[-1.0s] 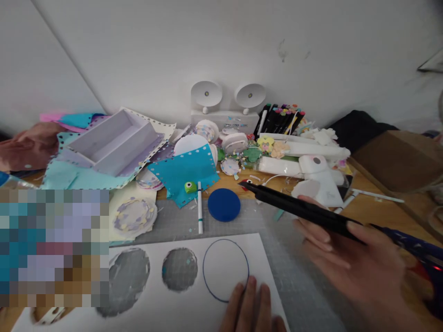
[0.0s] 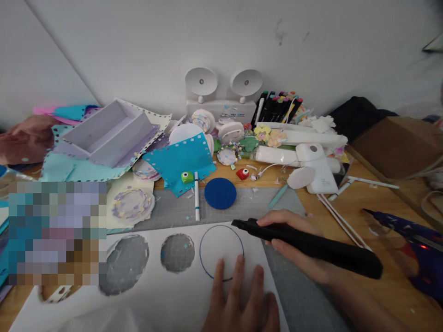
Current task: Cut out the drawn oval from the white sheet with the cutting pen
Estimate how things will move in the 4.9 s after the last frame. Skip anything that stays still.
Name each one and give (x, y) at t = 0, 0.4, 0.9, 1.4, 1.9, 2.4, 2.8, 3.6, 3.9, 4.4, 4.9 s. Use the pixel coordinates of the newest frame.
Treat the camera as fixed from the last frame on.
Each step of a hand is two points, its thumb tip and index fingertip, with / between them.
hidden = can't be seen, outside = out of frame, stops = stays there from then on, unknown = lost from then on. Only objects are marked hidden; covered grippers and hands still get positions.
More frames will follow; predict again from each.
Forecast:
black cutting pen: (308, 244) (299, 244) (297, 252) (299, 257) (306, 257) (304, 263) (302, 267) (311, 274) (307, 280) (311, 293) (334, 290)
left hand: (267, 307)/(269, 297) (263, 303)/(269, 297) (264, 308)/(269, 297) (266, 308)/(270, 298) (268, 307)/(270, 299) (267, 312)/(269, 298) (265, 311)/(270, 299) (265, 309)/(269, 298) (265, 311)/(271, 295) (267, 313)/(276, 295) (269, 320)/(274, 301)
right hand: (269, 233)/(259, 225) (267, 237)/(252, 230) (266, 242)/(250, 236) (267, 247)/(251, 239) (270, 245)/(253, 238) (267, 250)/(250, 241) (268, 254)/(250, 242) (272, 254)/(255, 243) (268, 259)/(252, 246) (270, 266)/(255, 254) (289, 264)/(275, 259)

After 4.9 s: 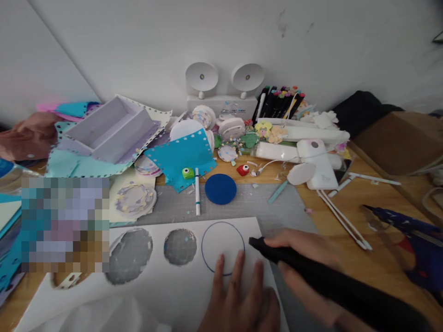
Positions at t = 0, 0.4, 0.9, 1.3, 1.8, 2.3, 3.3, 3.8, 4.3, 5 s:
black cutting pen: (329, 281) (329, 248) (311, 281) (300, 275) (295, 281) (291, 286) (337, 231) (317, 224) (319, 246) (290, 277)
left hand: (267, 310)/(272, 291) (269, 330)/(259, 256) (246, 303)/(237, 230) (246, 303)/(237, 230) (247, 304)/(236, 228) (250, 303)/(236, 228) (246, 304)/(241, 232) unknown
right hand: (287, 256)/(273, 252) (283, 220)/(272, 203) (264, 250)/(260, 241) (262, 249)/(256, 240) (258, 249)/(253, 246) (258, 258)/(254, 255) (289, 220)/(285, 213) (288, 219)/(282, 210) (271, 235)/(268, 220) (247, 275)/(233, 269)

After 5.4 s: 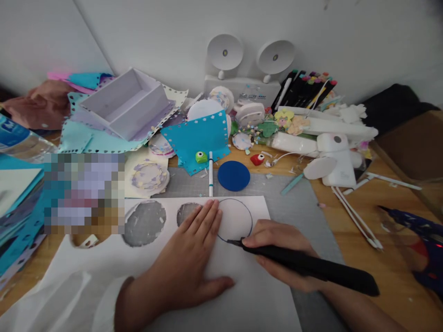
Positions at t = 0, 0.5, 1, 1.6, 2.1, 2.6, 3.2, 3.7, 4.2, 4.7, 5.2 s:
black cutting pen: (305, 264) (307, 268) (308, 262) (347, 231) (325, 235) (318, 259) (322, 267) (318, 260) (317, 248) (315, 242) (320, 229)
left hand: (232, 285)/(227, 216) (232, 285)/(229, 214) (228, 286)/(226, 214) (230, 289)/(225, 217) (230, 295)/(228, 222) stops
right hand: (260, 257)/(245, 250) (259, 260)/(243, 253) (264, 259)/(248, 255) (302, 230)/(292, 211) (281, 242)/(264, 226) (259, 260)/(253, 255) (258, 260)/(254, 256) (258, 259)/(256, 257) (264, 252)/(262, 250) (264, 253)/(261, 247) (271, 242)/(271, 239)

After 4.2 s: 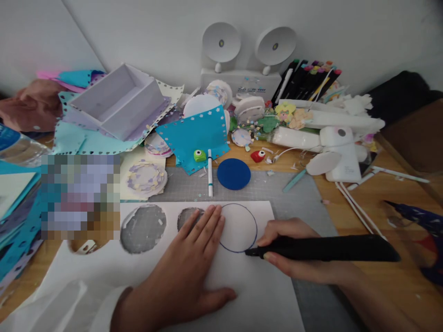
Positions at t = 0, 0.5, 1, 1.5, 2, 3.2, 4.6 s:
black cutting pen: (323, 249) (320, 242) (325, 229) (347, 223) (323, 283) (283, 288) (347, 272)
white sheet with drawn oval and cutouts: (176, 267) (176, 267) (176, 267) (176, 267) hidden (185, 271) (185, 271)
left hand: (233, 294)/(231, 221) (234, 295)/(232, 221) (232, 295)/(237, 229) (233, 293)/(237, 227) unknown
right hand: (266, 254)/(265, 252) (267, 254)/(263, 247) (274, 242)/(273, 240) (291, 214)/(279, 213) (271, 242)/(275, 245) (257, 248)/(262, 261) (269, 235)/(277, 245)

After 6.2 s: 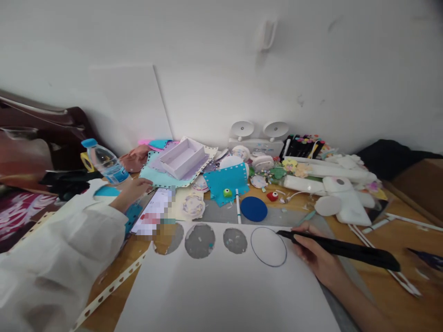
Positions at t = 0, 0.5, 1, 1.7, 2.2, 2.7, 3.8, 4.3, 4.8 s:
black cutting pen: (339, 248) (337, 246) (338, 245) (321, 257) (320, 254) (319, 252) (315, 294) (312, 299) (309, 298)
white sheet with drawn oval and cutouts: (225, 281) (225, 281) (225, 281) (222, 275) (221, 272) (221, 270) (226, 272) stops
left hand: (157, 183)/(155, 182) (162, 172)/(159, 170) (164, 179)/(157, 178) (260, 308)/(255, 244) (261, 310)/(254, 246) (262, 286)/(252, 244) (265, 283)/(251, 231) stops
right hand: (294, 233)/(295, 234) (294, 233)/(296, 235) (295, 230)/(297, 230) (277, 240)/(273, 232) unknown

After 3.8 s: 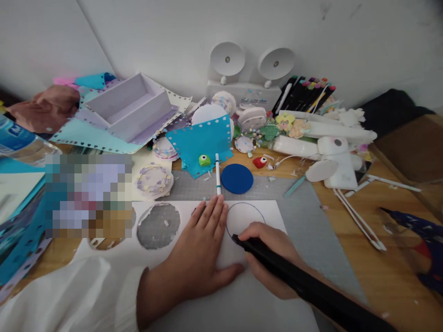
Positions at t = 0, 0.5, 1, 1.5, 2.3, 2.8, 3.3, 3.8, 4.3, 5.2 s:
black cutting pen: (307, 287) (301, 290) (297, 290) (323, 286) (297, 294) (308, 295) (309, 253) (311, 214) (333, 221) (299, 286)
right hand: (249, 252)/(241, 241) (246, 253)/(238, 244) (252, 257)/(239, 248) (258, 249)/(249, 243) (253, 258)/(241, 251) (257, 258)/(245, 251) unknown

